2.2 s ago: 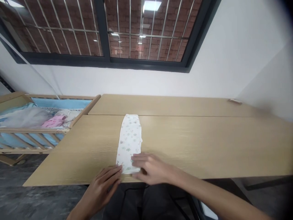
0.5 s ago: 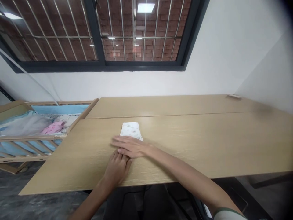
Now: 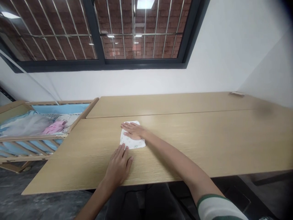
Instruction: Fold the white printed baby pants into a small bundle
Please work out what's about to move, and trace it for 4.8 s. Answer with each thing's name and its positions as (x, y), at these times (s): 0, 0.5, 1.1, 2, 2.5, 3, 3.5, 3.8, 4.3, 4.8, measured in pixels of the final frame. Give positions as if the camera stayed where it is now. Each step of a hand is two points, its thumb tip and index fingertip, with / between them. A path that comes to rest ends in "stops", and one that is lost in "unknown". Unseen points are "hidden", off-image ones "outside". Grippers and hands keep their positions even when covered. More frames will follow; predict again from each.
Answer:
white printed baby pants: (133, 137) (133, 137) (133, 136) (133, 131) (132, 129) (132, 129) (134, 131) (133, 127) (135, 131) (133, 130)
left hand: (131, 158)/(129, 147) (130, 156)/(130, 147) (124, 145)/(127, 145) (124, 132)/(121, 126) (137, 133)/(133, 124) (132, 134)/(125, 125) (134, 138)/(130, 128) (127, 131)/(129, 128) (130, 135)/(128, 130) (142, 145)/(142, 139)
right hand: (124, 133)/(120, 126) (126, 124)/(126, 118) (141, 154)/(135, 141) (140, 127)/(143, 124) (131, 137)/(129, 127) (136, 131)/(138, 123) (140, 137)/(135, 125) (140, 126)/(138, 120) (135, 123)/(137, 119) (131, 134)/(124, 127)

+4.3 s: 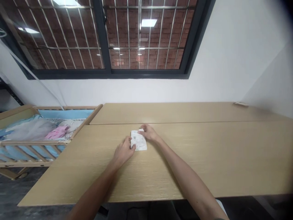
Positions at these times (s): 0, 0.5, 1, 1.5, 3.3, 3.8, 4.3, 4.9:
white printed baby pants: (138, 140) (137, 139) (137, 139) (139, 139) outside outside (121, 179) (138, 161)
left hand: (133, 144)/(131, 139) (146, 155)/(145, 149) (147, 158)/(146, 146) (138, 145)/(136, 140) unknown
right hand: (138, 131)/(141, 127) (135, 143)/(128, 136) (136, 137)/(131, 131) (144, 128)/(145, 119) outside/(63, 219) (97, 202)/(81, 201) (154, 129)/(149, 126) (154, 134)/(150, 132)

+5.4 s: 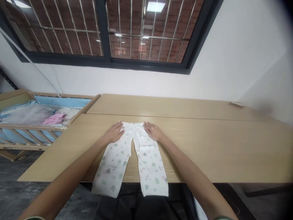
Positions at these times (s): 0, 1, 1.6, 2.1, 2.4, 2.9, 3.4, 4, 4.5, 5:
white printed baby pants: (131, 150) (134, 139) (130, 139) (116, 144) (114, 145) (115, 142) (115, 142) (115, 142) (115, 142) (132, 155)
left hand: (124, 130)/(123, 124) (173, 176)/(162, 172) (152, 159)/(151, 170) (108, 162)/(105, 175) (102, 166)/(99, 176) (112, 183)/(115, 172) (110, 183)/(116, 170) (117, 180)/(125, 171) (119, 180)/(124, 171) (116, 180)/(122, 174)
right hand: (145, 128)/(143, 125) (147, 120)/(148, 118) (145, 114)/(147, 113) (124, 115)/(124, 112) (121, 118)/(121, 115) (98, 169)/(88, 157) (116, 132)/(115, 125) (123, 123)/(122, 117) (129, 164)/(129, 158) (144, 179)/(138, 174)

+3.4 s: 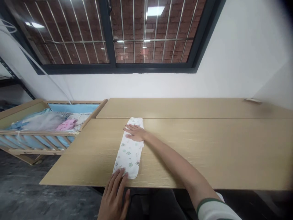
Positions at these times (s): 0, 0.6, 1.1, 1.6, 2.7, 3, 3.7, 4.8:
white printed baby pants: (130, 149) (130, 149) (130, 149) (146, 159) (142, 139) (142, 139) (142, 139) (144, 135)
left hand: (124, 189)/(128, 174) (130, 186)/(138, 176) (132, 186)/(136, 176) (130, 185)/(136, 180) (142, 153)/(140, 147) (141, 162)/(141, 157) (141, 161)/(139, 151) (136, 140)/(135, 140)
right hand: (125, 136)/(124, 128) (132, 126)/(130, 121) (141, 169)/(140, 163) (159, 185)/(153, 180) (136, 140)/(132, 131) (130, 153)/(123, 147) (135, 129)/(133, 123) (149, 132)/(148, 131)

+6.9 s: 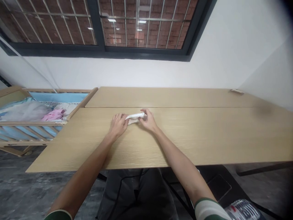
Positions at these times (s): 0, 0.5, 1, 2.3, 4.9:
white printed baby pants: (135, 117) (134, 119) (132, 118) (135, 120) (47, 198)
left hand: (128, 119)/(130, 117) (129, 121)/(127, 115) (141, 134)/(141, 125) (127, 120)/(125, 122) unknown
right hand: (140, 118)/(140, 110) (140, 116)/(145, 109) (136, 118)/(132, 111) (142, 109)/(142, 106) (96, 155)/(95, 151)

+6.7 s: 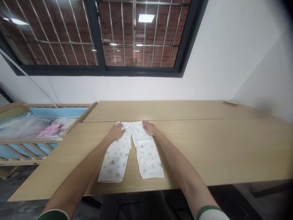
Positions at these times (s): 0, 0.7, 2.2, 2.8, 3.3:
white printed baby pants: (131, 145) (130, 146) (113, 152) stops
left hand: (125, 129)/(124, 124) (166, 177)/(159, 177) (100, 176)/(98, 186) (115, 191)/(117, 181) (113, 193)/(118, 176)

